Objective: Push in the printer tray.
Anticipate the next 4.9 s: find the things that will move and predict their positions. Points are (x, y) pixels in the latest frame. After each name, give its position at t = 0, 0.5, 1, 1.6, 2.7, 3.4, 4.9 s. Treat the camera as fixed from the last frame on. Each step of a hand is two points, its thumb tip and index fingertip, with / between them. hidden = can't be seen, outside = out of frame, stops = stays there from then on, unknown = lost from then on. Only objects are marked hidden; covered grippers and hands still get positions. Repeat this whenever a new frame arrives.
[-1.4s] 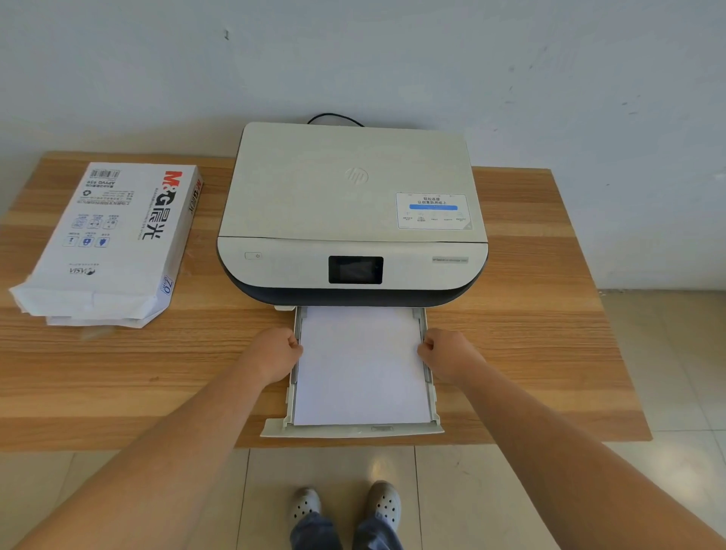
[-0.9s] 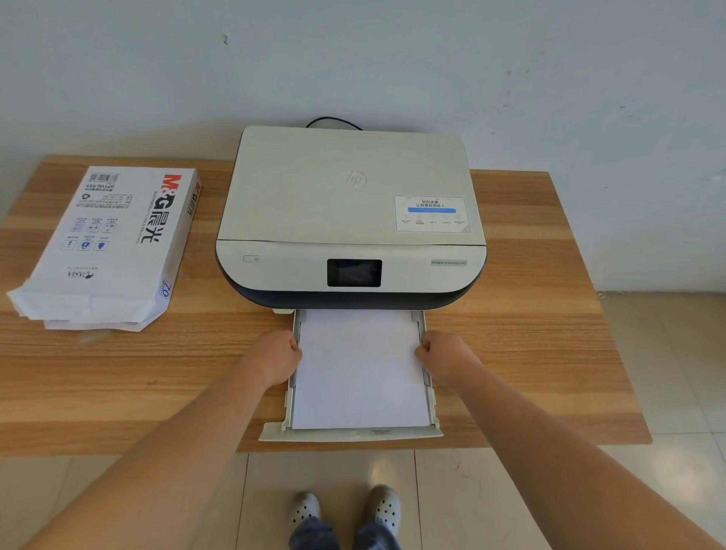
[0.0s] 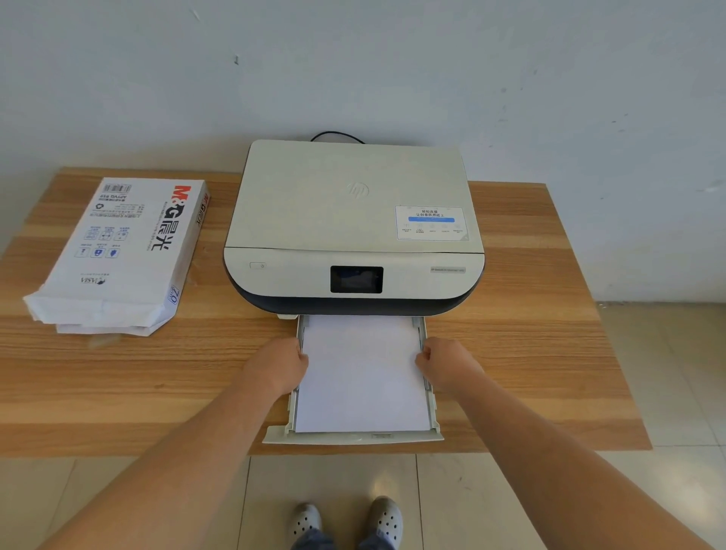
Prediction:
printer paper tray loaded with white paper: (362, 380) (362, 382) (362, 381) (361, 380) (361, 376) (360, 365) (358, 343)
left hand: (304, 350)/(301, 361) (334, 400)/(323, 366) (333, 462)/(313, 412) (336, 441)/(326, 379) (332, 445)/(320, 366) (332, 414)/(323, 344) (335, 369)/(326, 306)
right hand: (428, 355)/(428, 365) (398, 402)/(402, 363) (389, 459)/(392, 392) (391, 456)/(396, 391) (389, 429)/(387, 357) (386, 408)/(382, 341) (386, 370)/(388, 303)

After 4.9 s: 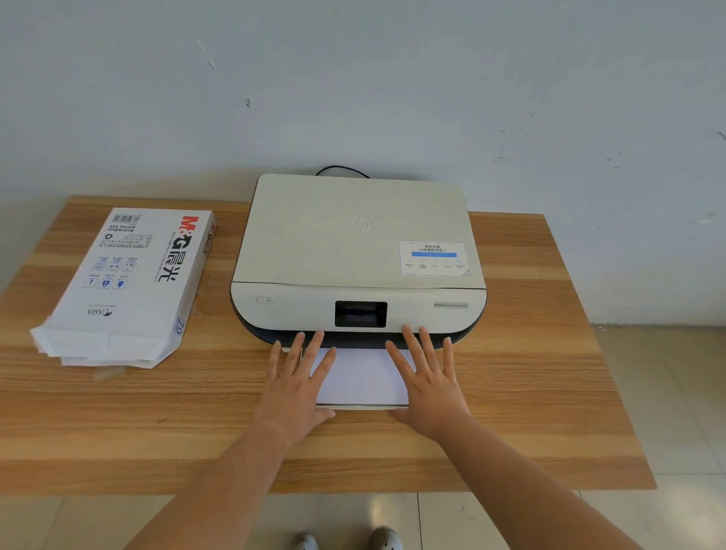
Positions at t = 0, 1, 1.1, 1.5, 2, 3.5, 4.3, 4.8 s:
printer paper tray loaded with white paper: (362, 379) (362, 367) (363, 366) (363, 361) (362, 361) (363, 350) stops
left hand: (339, 405)/(331, 342) (334, 384)/(331, 321) (334, 383)/(331, 318) (334, 375)/(329, 311) (336, 373)/(325, 309) (332, 356)/(325, 308) stops
right hand: (389, 406)/(392, 338) (392, 387)/(396, 320) (392, 385)/(396, 318) (395, 378)/(399, 310) (395, 374)/(399, 310) (392, 356)/(399, 307) stops

